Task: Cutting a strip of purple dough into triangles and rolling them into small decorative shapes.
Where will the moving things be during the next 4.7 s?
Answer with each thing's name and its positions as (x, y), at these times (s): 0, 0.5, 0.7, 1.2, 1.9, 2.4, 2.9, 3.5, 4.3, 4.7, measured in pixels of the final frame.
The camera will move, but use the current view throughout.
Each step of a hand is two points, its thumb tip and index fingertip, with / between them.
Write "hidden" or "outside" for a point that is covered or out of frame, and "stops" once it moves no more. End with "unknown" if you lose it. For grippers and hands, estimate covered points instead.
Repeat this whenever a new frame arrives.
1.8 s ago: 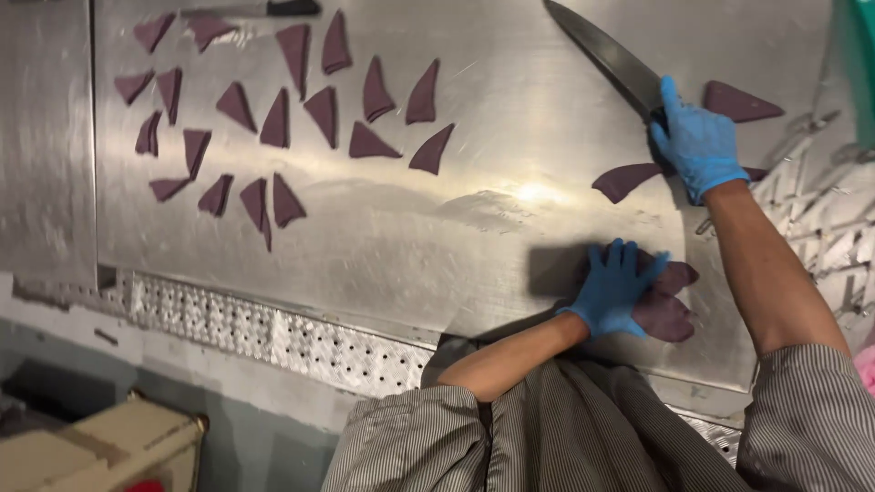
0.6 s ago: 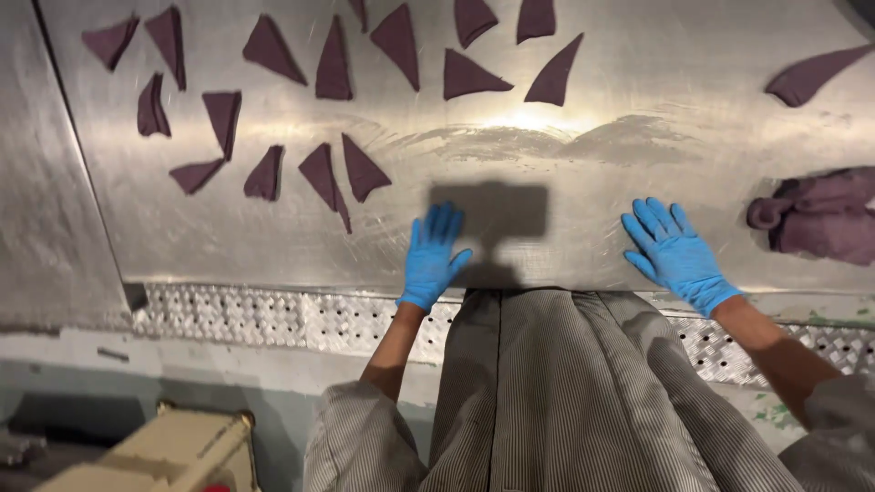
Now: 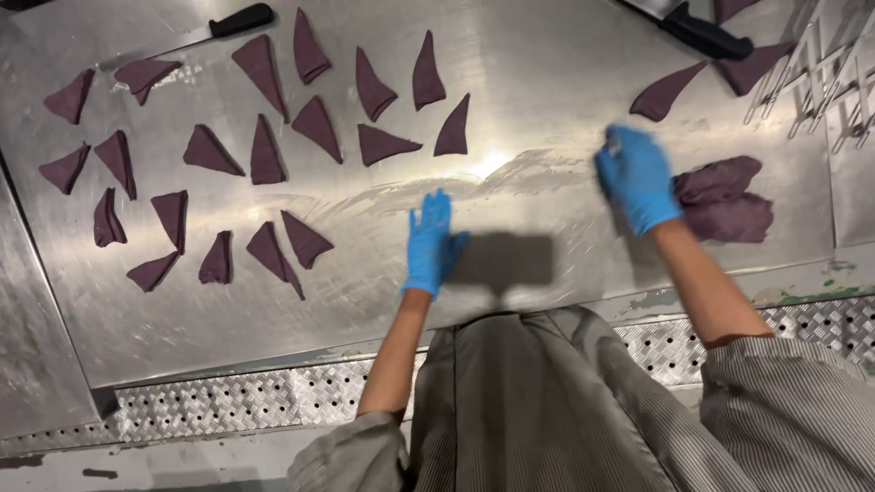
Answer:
small purple dough piece: hidden hidden hidden (773, 18) (472, 258) (453, 254) (450, 244) (433, 229) (444, 238) (443, 247)
slender purple dough piece: (663, 93) (663, 93) (667, 94) (646, 86) stops
left hand: (469, 233)/(446, 194) (432, 238)/(429, 234) (515, 223)/(512, 203) (610, 199)/(612, 171) (482, 277)/(466, 255) (485, 309)/(452, 282) (508, 295)/(471, 263) (512, 302)/(477, 268) (461, 294)/(449, 274) (454, 299)/(454, 284)
right hand: (594, 157)/(603, 141) (652, 108)/(659, 104) (690, 81)/(684, 93) (792, 34)/(783, 48) (463, 242)/(453, 251) (443, 238)/(438, 242) (434, 227)/(431, 232) (388, 179)/(388, 190) (477, 280)/(472, 269) (489, 275)/(477, 277)

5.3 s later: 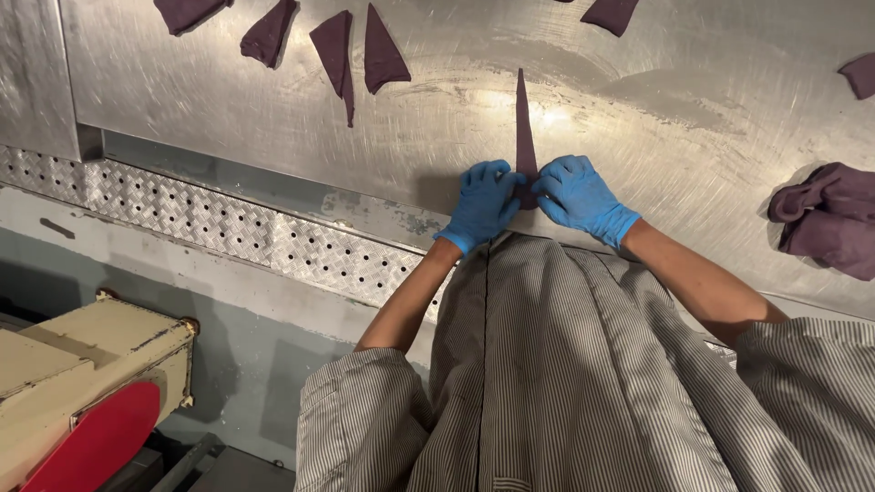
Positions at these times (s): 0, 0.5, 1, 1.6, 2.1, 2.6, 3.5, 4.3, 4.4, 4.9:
small purple dough piece: (525, 150) (526, 147) (524, 140) (522, 136) (524, 136) (523, 132) (520, 116) (528, 126) stops
left hand: (517, 203)/(520, 182) (516, 211)/(521, 192) (523, 192)/(515, 180) (514, 191)/(522, 177) (522, 188)/(523, 163) (529, 173)/(527, 149) (510, 120)/(512, 106) (517, 135)/(525, 109) stops
right hand: (540, 200)/(539, 188) (543, 210)/(544, 192) (534, 194)/(542, 182) (532, 192)/(535, 181) (532, 184)/(531, 170) (534, 172)/(534, 152) (521, 135)/(528, 75) (541, 139)/(532, 74) (539, 139)/(530, 76) (547, 138)/(537, 74)

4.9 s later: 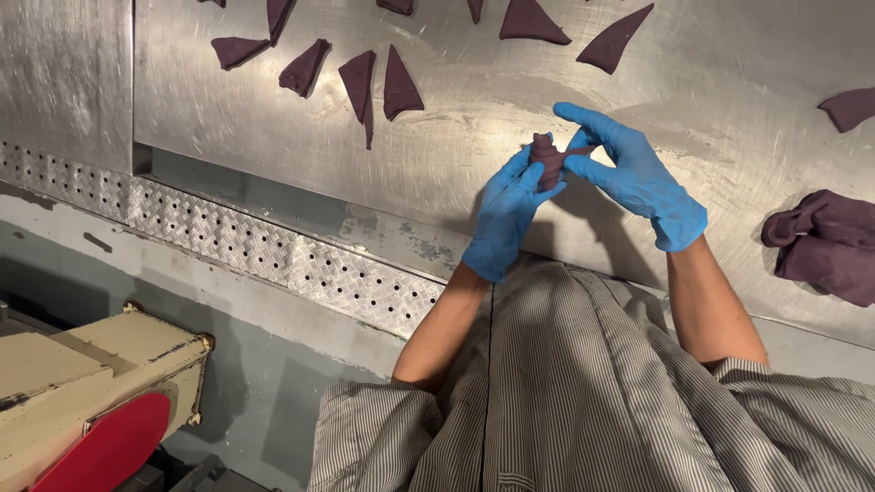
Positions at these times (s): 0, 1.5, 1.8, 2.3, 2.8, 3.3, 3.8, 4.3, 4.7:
small purple dough piece: (547, 160) (678, 98) (762, 37) (756, 24) (756, 24) (756, 24) (756, 24) (756, 24) hidden
slender purple dough piece: (848, 108) (848, 108) (848, 108) (848, 108) (848, 108) (820, 124) outside (740, 134) (563, 215)
left hand: (533, 166)/(545, 145) (704, 70)/(717, 78) (676, 110)/(671, 113) (577, 184)/(578, 133) (615, 161)/(613, 105) (631, 201)/(615, 157) (509, 149)/(474, 111) (640, 159)/(674, 180) (560, 214)/(578, 202)
right hand: (562, 168)/(554, 111) (746, 80)/(729, 81) (802, 7)/(817, 39) outside (866, 109)/outside (839, 132)/(848, 103) outside (769, 153)/(787, 127) (601, 221)/(584, 209)

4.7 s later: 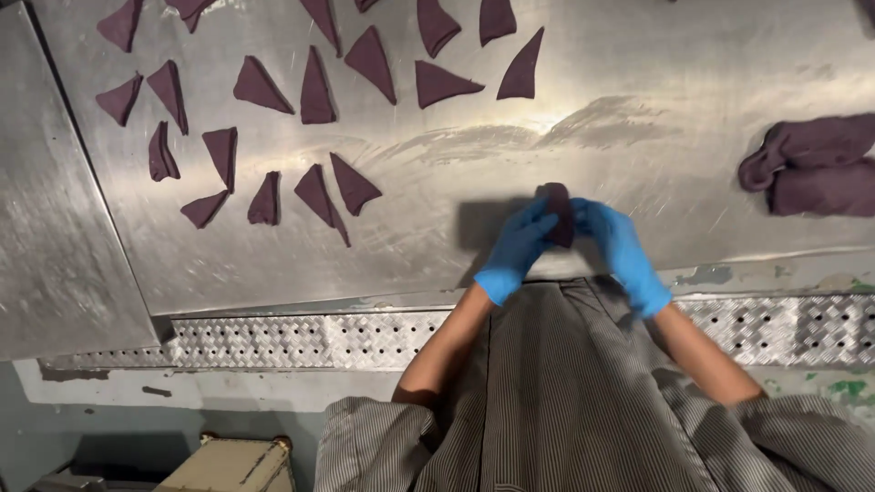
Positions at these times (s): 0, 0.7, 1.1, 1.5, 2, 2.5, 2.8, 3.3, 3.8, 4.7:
slender purple dough piece: (558, 215) (516, 216) (509, 212) (510, 210) (512, 210) (509, 206) (511, 205) (515, 186) (518, 195) (512, 200)
left hand: (553, 219)/(565, 200) (515, 236)/(521, 242) (514, 246)/(498, 256) (513, 241)/(496, 223) (506, 235)/(491, 229) (538, 269)/(528, 233) (540, 273)/(529, 230) (545, 278)/(541, 234) (525, 262)/(524, 238) (495, 240)/(504, 228)
right hand: (590, 212)/(571, 207) (503, 197)/(495, 203) (494, 190)/(489, 197) (494, 189)/(490, 196) (503, 193)/(495, 184) (500, 191)/(492, 184) (503, 185)/(493, 181) (504, 129)/(493, 132) (527, 144)/(526, 116) (541, 237)/(531, 232)

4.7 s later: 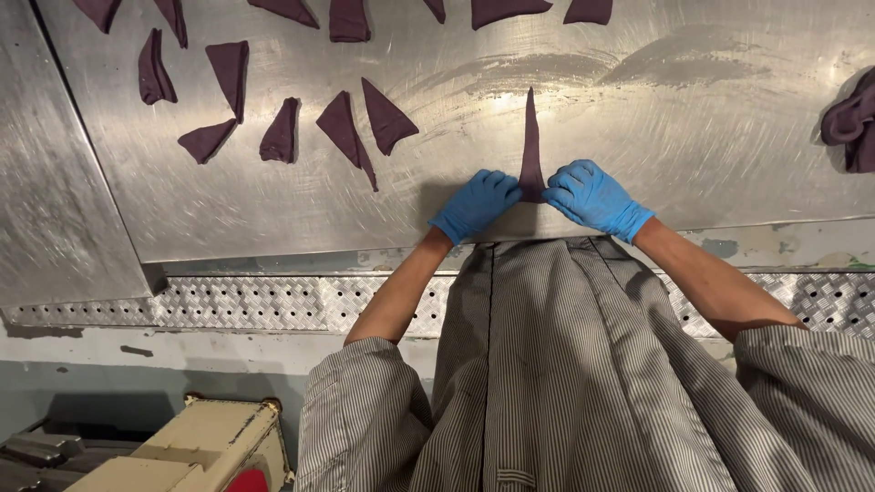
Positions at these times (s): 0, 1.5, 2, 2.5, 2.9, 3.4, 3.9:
slender purple dough piece: (530, 157) (533, 147) (531, 143) (528, 140) (527, 130) (515, 109) (552, 127)
left hand: (506, 202)/(517, 189) (530, 200)/(524, 187) (529, 190)/(527, 168) (527, 173)/(526, 148) (535, 169)/(539, 131) (502, 115)/(506, 94) (543, 143)/(556, 100)
right hand: (557, 201)/(547, 194) (542, 200)/(543, 186) (537, 188)/(539, 171) (533, 174)/(533, 153) (534, 167)/(535, 143) (527, 126)/(531, 65) (573, 154)/(563, 77)

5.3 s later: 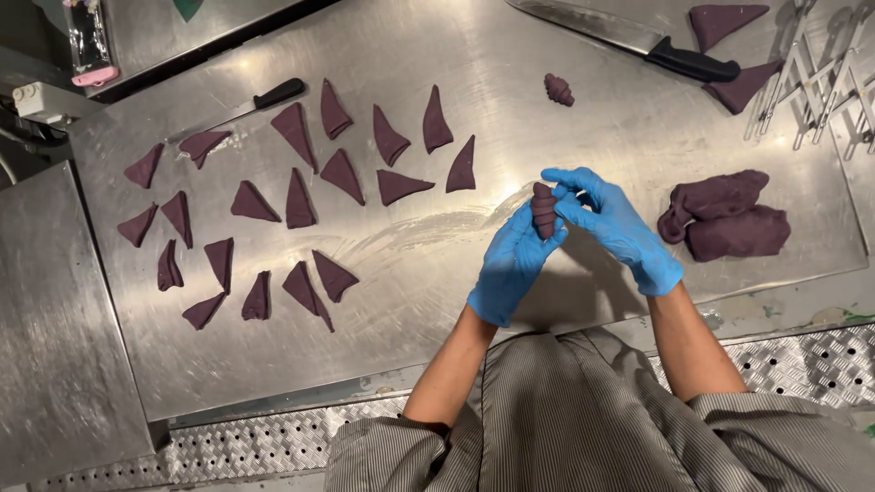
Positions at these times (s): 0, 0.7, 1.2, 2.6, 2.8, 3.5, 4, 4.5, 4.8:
slender purple dough piece: (544, 210) (590, 74) (582, 93) stops
wide folded purple dough triangle: (720, 22) (720, 22) (688, 26) (587, 167) (570, 208) (515, 273) (488, 274) (484, 267) (495, 271)
left hand: (527, 213)/(549, 192) (494, 208)/(501, 201) (496, 215)/(497, 206) (585, 149)/(576, 151) (553, 191)/(552, 203) (493, 275)/(489, 277) (457, 272)/(459, 283) (466, 277)/(471, 278) (457, 275)/(464, 283)
right hand: (557, 209)/(547, 180) (590, 66)/(605, 76) (670, 20)/outside (605, 152)/(595, 138) (586, 193)/(572, 186) (517, 268)/(511, 261) (495, 264)/(488, 259) (474, 286)/(471, 264) (503, 269)/(495, 252)

